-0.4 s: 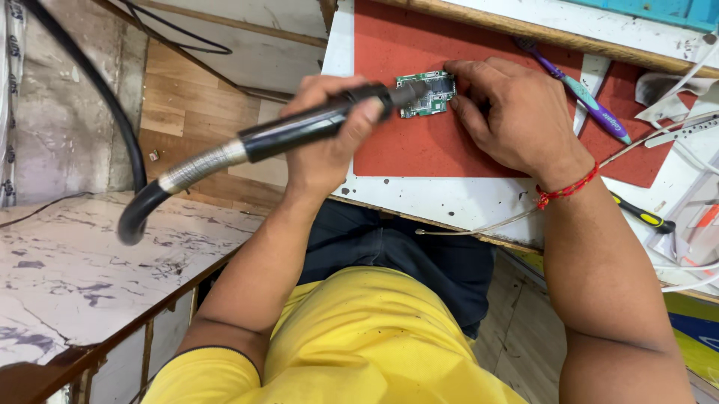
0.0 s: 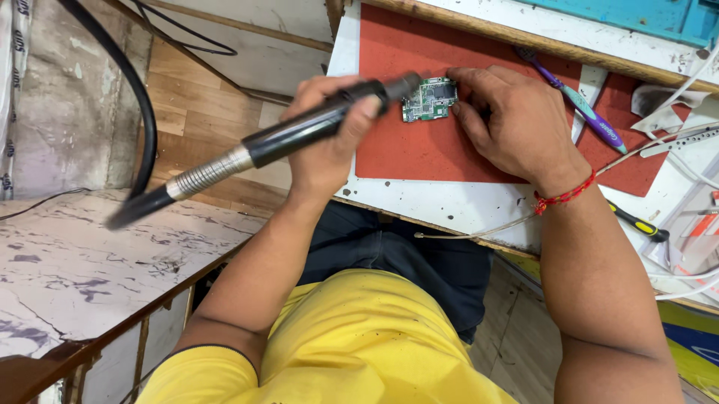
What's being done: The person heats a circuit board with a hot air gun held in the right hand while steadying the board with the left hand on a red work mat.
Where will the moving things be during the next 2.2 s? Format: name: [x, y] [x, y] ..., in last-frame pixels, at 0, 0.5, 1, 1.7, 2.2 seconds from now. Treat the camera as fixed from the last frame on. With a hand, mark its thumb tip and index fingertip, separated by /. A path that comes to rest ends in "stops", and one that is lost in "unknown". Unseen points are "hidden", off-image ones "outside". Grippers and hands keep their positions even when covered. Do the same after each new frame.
black hot air gun: [309, 127] [311, 126] [351, 158] [194, 3] hidden
left hand: [381, 115]/[366, 94] [382, 118]/[365, 96] [422, 149]/[399, 114] [157, 70]/[149, 31] unknown
right hand: [458, 109]/[452, 76] [460, 108]/[455, 74] [416, 153]/[410, 92] [475, 101]/[533, 34] [478, 100]/[510, 38]

